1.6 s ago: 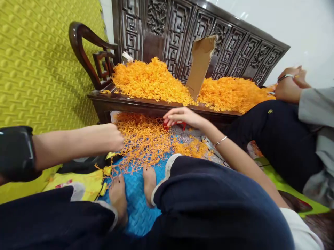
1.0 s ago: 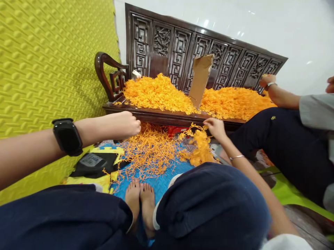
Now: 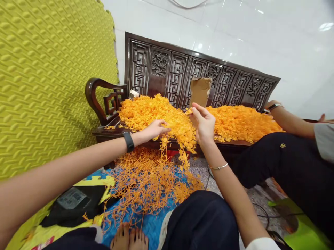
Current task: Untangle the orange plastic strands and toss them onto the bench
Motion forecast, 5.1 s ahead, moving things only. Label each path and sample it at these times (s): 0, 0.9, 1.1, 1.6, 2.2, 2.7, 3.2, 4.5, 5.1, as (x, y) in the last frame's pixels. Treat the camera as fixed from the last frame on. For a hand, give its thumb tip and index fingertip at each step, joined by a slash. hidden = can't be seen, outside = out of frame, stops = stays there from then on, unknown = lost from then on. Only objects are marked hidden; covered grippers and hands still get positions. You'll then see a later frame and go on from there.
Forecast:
orange plastic branching strand: (177, 131) (163, 141) (162, 143) (161, 138) (161, 138) (157, 136) (157, 137) (145, 149) (133, 156)
orange plastic branching strand: (186, 140) (168, 139) (169, 142) (165, 137) (169, 139) (173, 139) (182, 140) (202, 162) (192, 185)
left hand: (172, 130)/(170, 126) (146, 144)/(143, 149) (141, 143)/(138, 148) (138, 150)/(126, 155) (132, 142)/(122, 150) (126, 138)/(118, 146) (129, 140)/(122, 148) (124, 130)/(125, 136) (130, 132)/(133, 132)
right hand: (194, 108)/(194, 101) (185, 138)/(181, 133) (187, 137)/(182, 137) (197, 134)/(192, 130) (197, 130)/(198, 129) (198, 128)/(202, 125) (208, 127)/(212, 129) (218, 147)/(215, 145) (215, 141)/(214, 130)

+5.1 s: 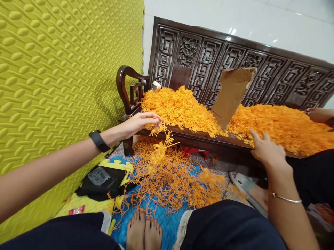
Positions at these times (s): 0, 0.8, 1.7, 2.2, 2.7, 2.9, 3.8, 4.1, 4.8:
orange plastic branching strand: (161, 147) (155, 155) (165, 157) (161, 160) (156, 156) (163, 155) (169, 145) (175, 145) (192, 144)
left hand: (159, 121)/(161, 122) (177, 123)/(178, 119) (176, 164)/(175, 160) (167, 168)/(166, 165) (149, 151)/(144, 153) (145, 146)/(138, 153) (143, 133)/(138, 148) (150, 142)/(133, 153) (151, 154)/(150, 150)
right hand: (252, 144)/(251, 131) (152, 172)/(154, 162) (187, 153)/(183, 148) (190, 163)/(186, 160) (189, 156)/(189, 156) (194, 150)/(193, 150) (203, 143)/(203, 145) (212, 140)/(211, 141) (225, 136)/(224, 137)

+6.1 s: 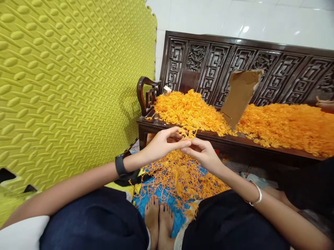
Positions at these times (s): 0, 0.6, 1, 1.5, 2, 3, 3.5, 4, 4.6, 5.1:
orange plastic branching strand: (184, 156) (198, 142) (209, 139) (215, 139) (203, 143) (205, 151) (217, 174) (240, 171) (176, 146) (160, 152)
left hand: (191, 143)/(187, 136) (173, 141)/(193, 149) (184, 177)/(194, 145) (203, 170)/(198, 165) (197, 158)/(197, 158) (157, 163)/(155, 163) unknown
right hand: (183, 148)/(181, 148) (216, 122)/(206, 121) (225, 110)/(206, 115) (229, 109)/(210, 111) (221, 115)/(210, 120) (220, 122)/(208, 125) (215, 148)/(208, 150) (273, 133)/(260, 138) (186, 126)/(181, 134) (170, 142)/(171, 143)

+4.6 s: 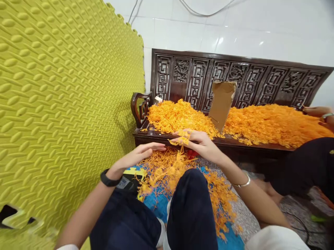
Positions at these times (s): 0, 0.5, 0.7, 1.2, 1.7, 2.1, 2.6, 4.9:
orange plastic branching strand: (175, 160) (161, 165) (162, 169) (173, 195) (174, 200) (175, 207) (175, 184) (166, 170)
left hand: (155, 151)/(165, 147) (173, 159)/(172, 159) (169, 166)/(169, 168) (169, 196)/(168, 206) (173, 198)/(170, 212) (178, 212)/(174, 215) (180, 174)/(179, 176) (168, 162)/(166, 175)
right hand: (181, 142)/(177, 148) (169, 154)/(169, 155) (173, 157)/(174, 152) (175, 189)/(173, 185) (187, 198)/(187, 199) (186, 193)/(188, 197) (184, 162)/(183, 163) unknown

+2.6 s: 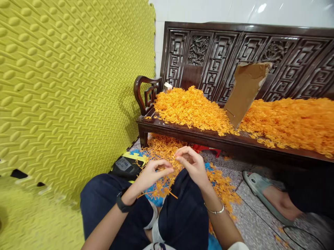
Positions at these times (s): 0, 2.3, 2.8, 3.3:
orange plastic branching strand: (164, 179) (159, 162) (162, 158) (161, 159)
left hand: (173, 169)/(172, 170) (161, 155)/(158, 167) (163, 148)/(161, 157) (161, 148)/(160, 157)

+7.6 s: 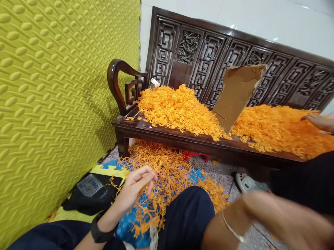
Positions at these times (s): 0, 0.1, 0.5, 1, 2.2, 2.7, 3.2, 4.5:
orange plastic branching strand: (150, 205) (150, 199) (151, 182) (146, 173) (144, 195) (155, 189) (149, 187) (153, 186)
left hand: (156, 171)/(156, 180) (154, 168)/(156, 176) (147, 164)/(149, 164) (150, 169)/(144, 155) (153, 179)/(150, 184) (155, 171)/(153, 171) (157, 176)/(152, 156) (154, 172)/(157, 172)

